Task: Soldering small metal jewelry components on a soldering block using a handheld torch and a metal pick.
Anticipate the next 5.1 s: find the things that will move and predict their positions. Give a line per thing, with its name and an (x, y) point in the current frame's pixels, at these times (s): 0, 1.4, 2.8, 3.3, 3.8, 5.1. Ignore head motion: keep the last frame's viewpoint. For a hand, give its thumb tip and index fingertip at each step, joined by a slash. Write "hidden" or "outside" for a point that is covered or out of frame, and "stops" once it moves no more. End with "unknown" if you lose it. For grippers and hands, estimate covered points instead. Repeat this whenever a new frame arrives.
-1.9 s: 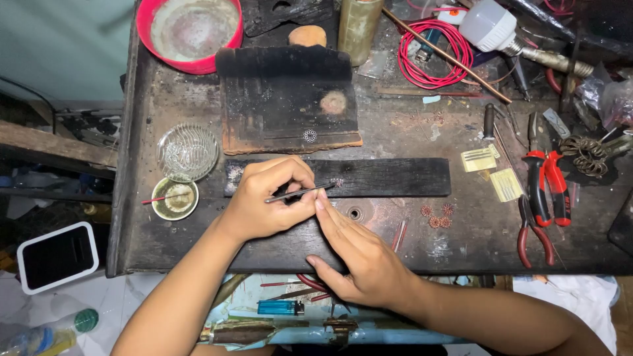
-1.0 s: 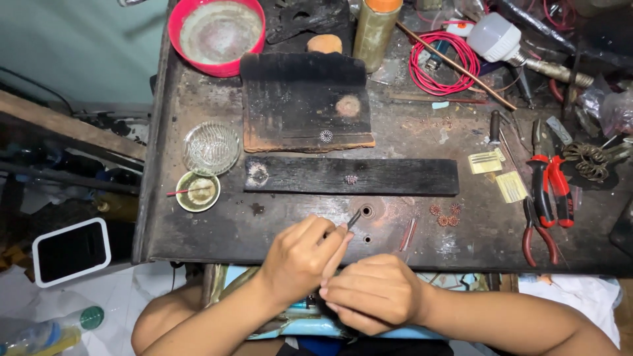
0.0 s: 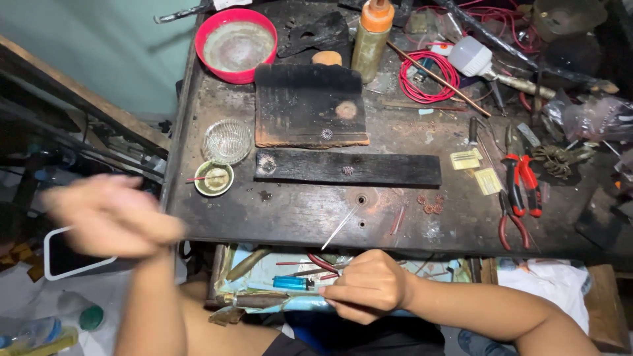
metal tweezers: (339, 227) (339, 227) (339, 227) (339, 227) (339, 227) (414, 175)
handheld soldering torch: hidden (218, 250) (371, 271) (357, 261) (319, 242) (318, 231)
blue lighter: (293, 283) (293, 283) (368, 218) (317, 239) (275, 256) (275, 256)
left hand: (101, 189)/(119, 190) (269, 297)/(275, 295) (361, 208)/(375, 231) (339, 253)/(323, 268) (311, 288)/(308, 271) (311, 271)/(312, 258)
right hand: (334, 295)/(322, 290) (287, 323)/(293, 326) (346, 336)/(374, 290) (333, 325)/(364, 275) (310, 321)/(317, 264) (414, 197)/(408, 182)

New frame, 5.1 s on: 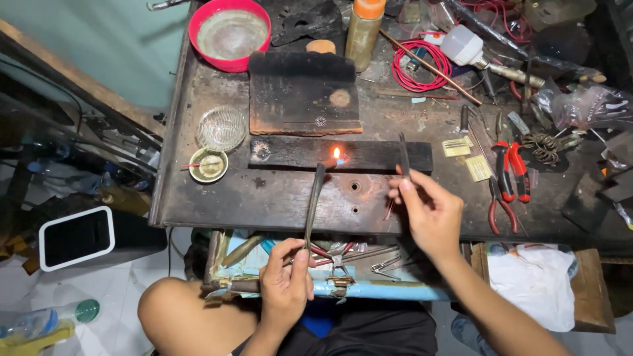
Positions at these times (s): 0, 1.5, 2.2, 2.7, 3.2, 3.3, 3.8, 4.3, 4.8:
metal tweezers: (405, 161) (365, 171) stops
right hand: (404, 183)/(399, 168) (382, 185)/(380, 178) (385, 184)/(382, 178) (386, 184)/(382, 178) (384, 185)/(381, 178) stops

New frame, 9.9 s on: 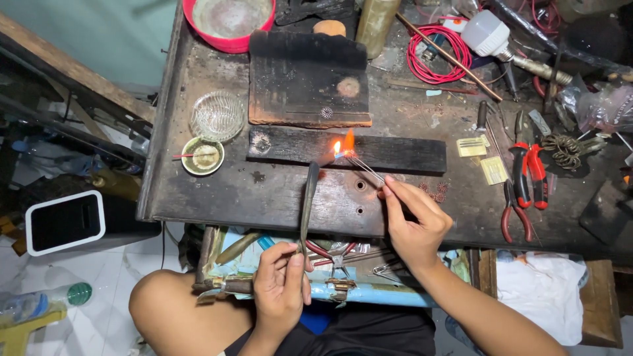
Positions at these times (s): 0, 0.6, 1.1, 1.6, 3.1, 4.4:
handheld soldering torch: (306, 214) (305, 213) (307, 214) (307, 212) (308, 212) (75, 246)
left hand: (297, 260)/(298, 250) (297, 261)/(298, 249) (299, 260)/(300, 248) (298, 258)/(299, 247) (299, 257)/(301, 245) (66, 262)/(59, 255)
right hand: (388, 187)/(387, 179) (388, 187)/(387, 179) (387, 188)/(389, 180) (388, 188)/(389, 180) (388, 187)/(388, 180) (398, 188)/(400, 182)

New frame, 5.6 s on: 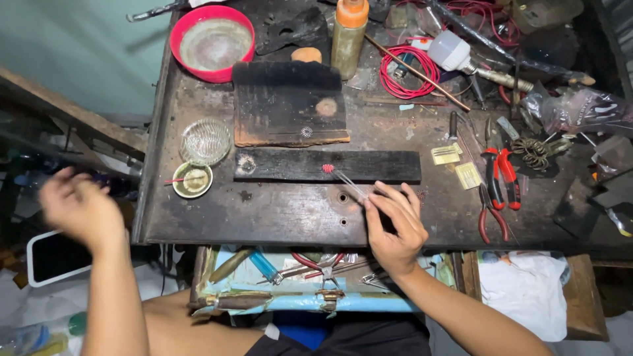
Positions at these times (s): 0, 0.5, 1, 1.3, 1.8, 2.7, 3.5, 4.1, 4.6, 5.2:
metal tweezers: (352, 186) (334, 201) (292, 162) (295, 155) (299, 159) (357, 194) (371, 214) (362, 222) (352, 193) (299, 156)
small beaded metal jewelry piece: (327, 168) (327, 168) (327, 168) (327, 168) (326, 166) (368, 167) (362, 185) (351, 196) (358, 163) (324, 164)
left hand: (83, 185)/(70, 172) (346, 220)/(348, 227) (280, 160)/(286, 162) (284, 153)/(288, 155) (286, 156)/(290, 158) (351, 218)/(348, 228) (388, 236)/(386, 249) (381, 240)/(377, 255) (355, 220)/(354, 219) (283, 152)/(291, 154)
right hand: (367, 200)/(368, 200) (346, 231)/(349, 232) (347, 224)/(348, 221) (347, 222)/(346, 219) (347, 222)/(348, 220) (363, 228)/(358, 214) (388, 239)/(383, 235) (380, 247)/(373, 235) (366, 229)/(361, 212) (378, 211)/(376, 213)

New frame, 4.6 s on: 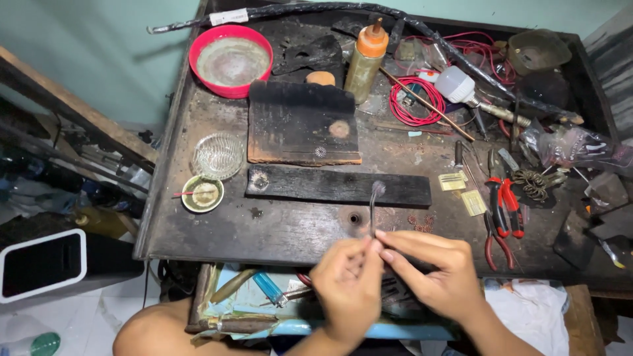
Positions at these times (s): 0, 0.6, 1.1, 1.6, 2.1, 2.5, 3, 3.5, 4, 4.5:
metal tweezers: (373, 218) (316, 178) (318, 177) (315, 178) (316, 181) (311, 180) (320, 186) stops
small beaded metal jewelry piece: (378, 188) (341, 187) stops
left hand: (376, 246)/(375, 244) (301, 173)/(308, 175) (302, 173)/(309, 174) (299, 175)/(305, 178) (302, 178)/(308, 179) (299, 179)/(305, 178) (306, 186)/(312, 183) (304, 184)/(311, 183) stops
right hand: (386, 255)/(382, 238) (394, 236)/(391, 239) stops

